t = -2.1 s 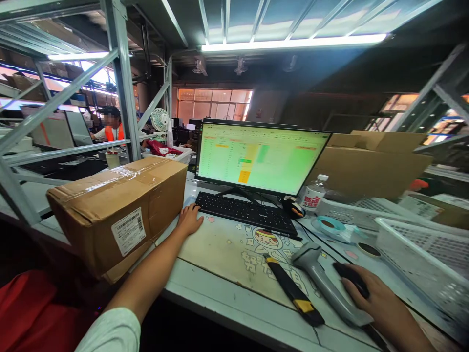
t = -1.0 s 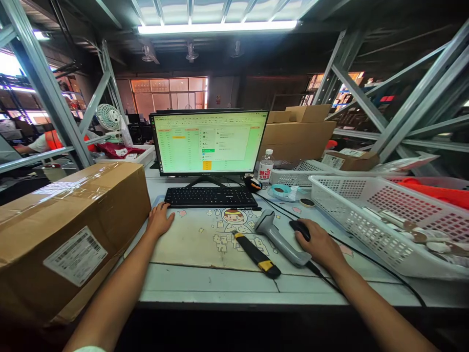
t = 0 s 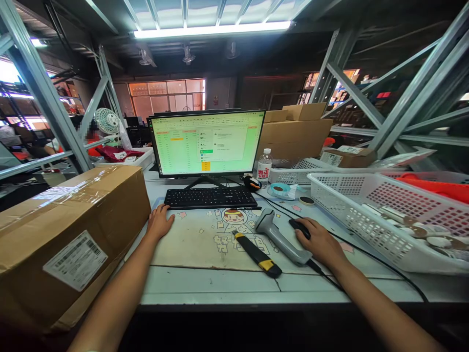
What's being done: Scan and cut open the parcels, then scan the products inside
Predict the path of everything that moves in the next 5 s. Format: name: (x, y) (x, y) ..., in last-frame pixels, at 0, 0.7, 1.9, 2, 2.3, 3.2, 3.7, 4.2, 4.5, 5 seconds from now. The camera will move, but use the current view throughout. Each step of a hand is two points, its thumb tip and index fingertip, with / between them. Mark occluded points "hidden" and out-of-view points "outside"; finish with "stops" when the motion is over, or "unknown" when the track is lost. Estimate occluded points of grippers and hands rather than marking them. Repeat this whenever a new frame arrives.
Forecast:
left hand: (171, 214)/(169, 207) (172, 214)/(169, 206) (172, 214)/(169, 207) (172, 214)/(169, 207) (172, 214)/(169, 206) (190, 210)/(183, 199) stops

